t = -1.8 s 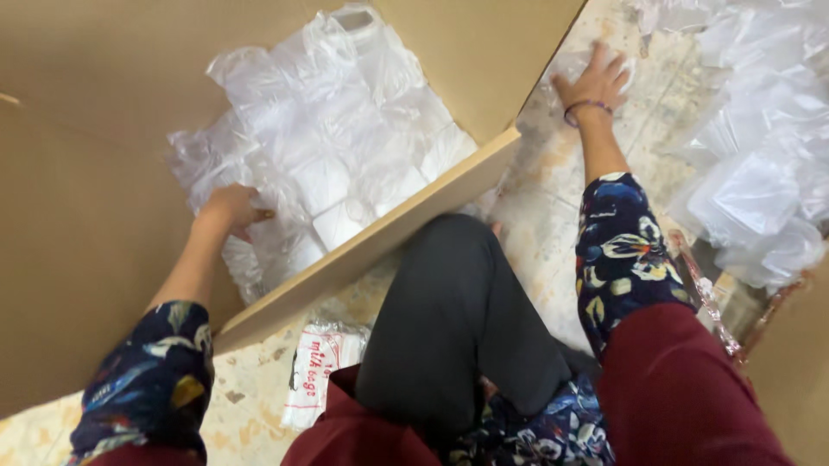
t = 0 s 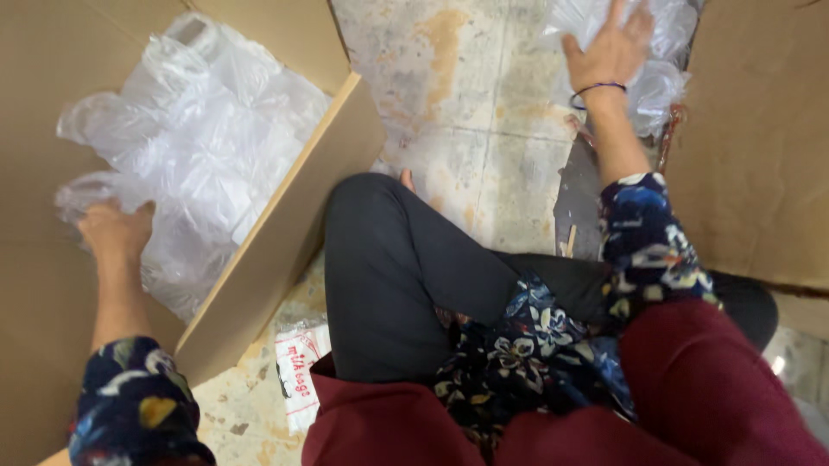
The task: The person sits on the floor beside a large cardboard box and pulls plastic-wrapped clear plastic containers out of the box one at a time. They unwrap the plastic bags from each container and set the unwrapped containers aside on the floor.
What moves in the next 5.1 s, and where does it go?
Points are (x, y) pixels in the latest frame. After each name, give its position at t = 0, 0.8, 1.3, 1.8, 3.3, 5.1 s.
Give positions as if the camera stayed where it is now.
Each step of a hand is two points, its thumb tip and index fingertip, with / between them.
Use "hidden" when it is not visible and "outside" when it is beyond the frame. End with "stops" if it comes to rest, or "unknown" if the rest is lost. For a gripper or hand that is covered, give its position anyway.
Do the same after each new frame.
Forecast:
bagged clear plastic container: (598, 26) (340, 130) (204, 168) (107, 195) hidden hidden
bagged clear plastic container: hidden hidden hidden (584, 81) (181, 292) hidden
left hand: (155, 193)/(121, 197) (319, 125)/(300, 97) unknown
right hand: (562, 32)/outside (481, 77)/(496, 28) (544, 74)/(568, 79) (550, 93)/(576, 43) (277, 163)/(277, 165) (629, 91)/(701, 44)

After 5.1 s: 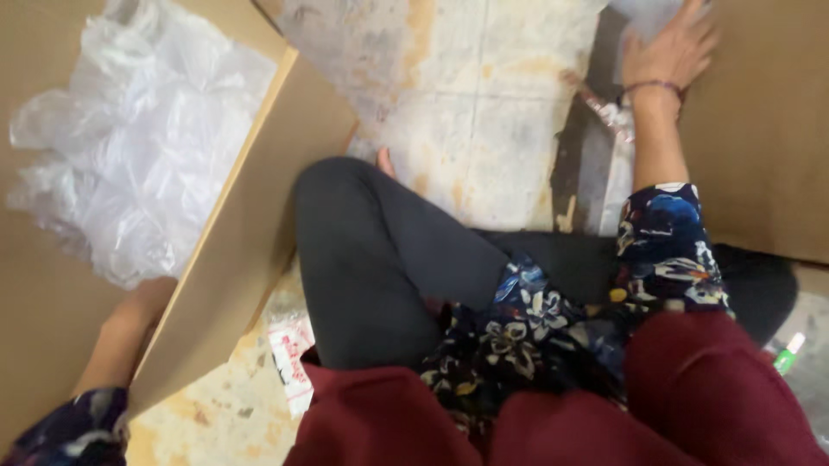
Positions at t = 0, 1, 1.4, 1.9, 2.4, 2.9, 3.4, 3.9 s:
bagged clear plastic container: (652, 21) (135, 255) (151, 273) (158, 297) (161, 298) hidden hidden hidden
bagged clear plastic container: hidden hidden hidden hidden outside (308, 82) (64, 213) (94, 253)
left hand: (185, 300)/(183, 294) (120, 268)/(96, 235) (140, 289)/(120, 262) (149, 306)/(136, 283) (151, 305)/(136, 282) (163, 132)/(182, 117) (47, 207)/(19, 212) (70, 251)/(53, 249)
right hand: (632, 37)/outside (226, 177)/(227, 171) (223, 186)/(221, 178) (434, 54)/(430, 33) outside (349, 136)/(326, 45) (211, 155)/(208, 146) (220, 149)/(220, 150)

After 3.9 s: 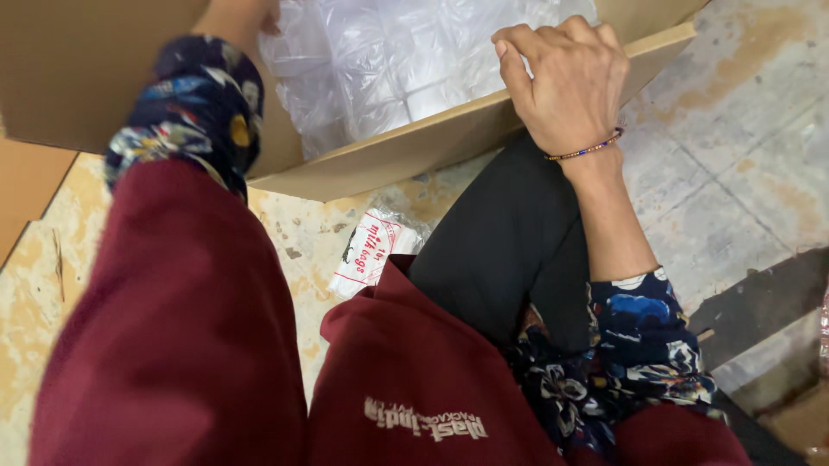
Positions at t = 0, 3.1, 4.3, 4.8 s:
bagged clear plastic container: hidden outside (599, 8) (524, 21)
right hand: (515, 51)/(507, 51) (469, 68)/(480, 69) (591, 79)/outside outside

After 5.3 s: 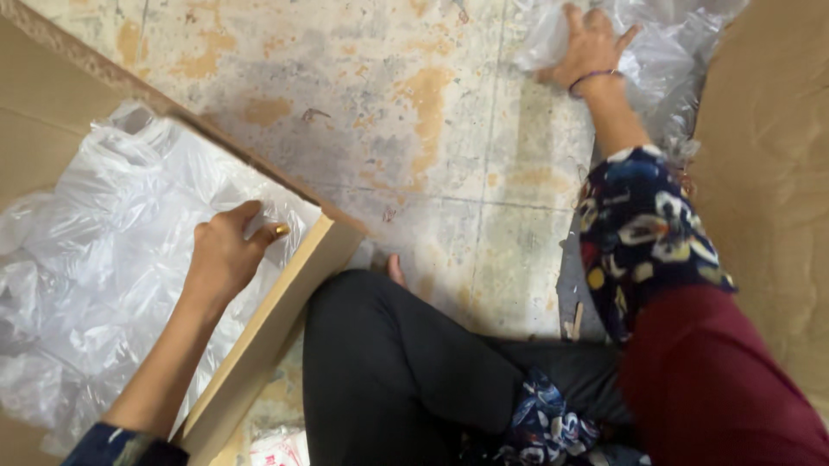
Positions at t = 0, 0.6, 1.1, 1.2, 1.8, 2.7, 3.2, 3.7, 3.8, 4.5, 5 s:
bagged clear plastic container: (563, 41) (338, 242) (212, 168) (210, 168) (216, 171) hidden hidden hidden hidden hidden hidden
bagged clear plastic container: hidden hidden hidden hidden (527, 145) (156, 112) hidden hidden hidden hidden hidden
bagged clear plastic container: hidden hidden hidden hidden hidden hidden (668, 76) (594, 127) (551, 130) (263, 158) (100, 87)
left hand: (282, 227)/(260, 211) (295, 199)/(283, 134) (234, 147)/(210, 143) (238, 161)/(217, 149) (256, 159)/(232, 147) (135, 79)/(128, 68) (237, 151)/(191, 125) (227, 165)/(197, 138) (232, 155)/(188, 127) (199, 120)/(230, 82) (92, 79)/(77, 95)
right hand: (527, 77)/outside (375, 279)/(366, 205) (463, 231)/(456, 209) (510, 195)/(507, 170) (510, 169)/(532, 116) (267, 225)/(256, 219) (621, 113)/(652, 51) (555, 156)/(552, 129) (526, 171)/(528, 119) (303, 230)/(221, 137) (256, 228)/(244, 206)

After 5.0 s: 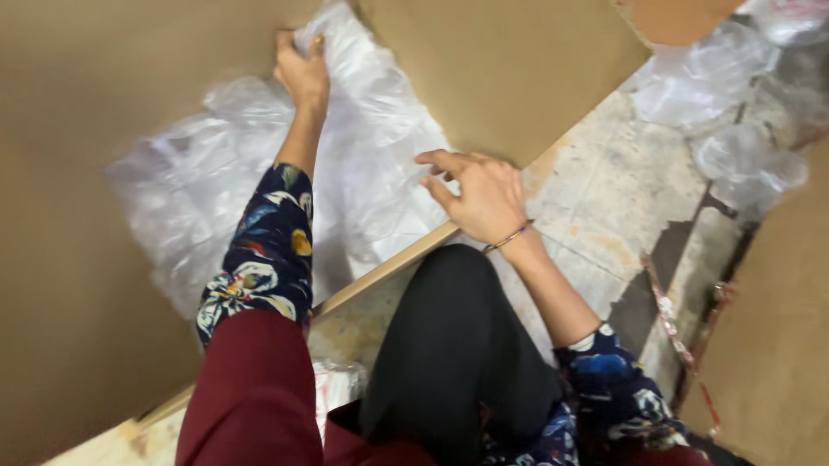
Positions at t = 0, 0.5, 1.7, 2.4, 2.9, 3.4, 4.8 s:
bagged clear plastic container: hidden hidden (662, 165) (580, 196) (341, 181) (345, 192) hidden
bagged clear plastic container: hidden hidden hidden hidden (681, 219) (647, 167) (411, 137)
left hand: (321, 27)/(301, 33) (339, 74)/(337, 31) (359, 82)/(342, 42) (435, 162)/(453, 117) (332, 183)/(325, 176) (353, 205)/(329, 189) (365, 175)/(332, 174)
right hand: (426, 181)/(422, 162) (424, 206)/(412, 195) (645, 210)/(665, 164) (557, 224)/(587, 177) (495, 193)/(493, 167) (615, 177)/(667, 135) (421, 153)/(432, 98)

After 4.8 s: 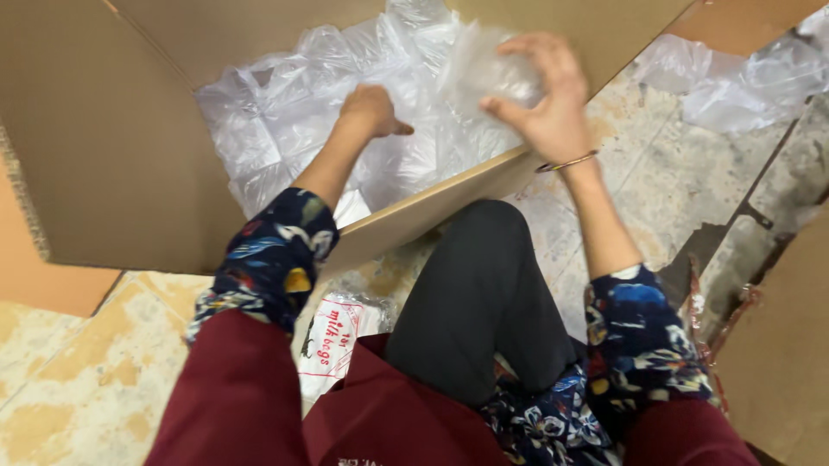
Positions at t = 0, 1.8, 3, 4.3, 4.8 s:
bagged clear plastic container: hidden hidden (606, 242) (547, 291) (555, 279)
bagged clear plastic container: hidden hidden hidden (633, 237) (671, 134)
left hand: (417, 138)/(386, 133) (676, 269)/(694, 264) (642, 203)/(643, 204) (662, 221)/(637, 219) (623, 147)/(627, 94)

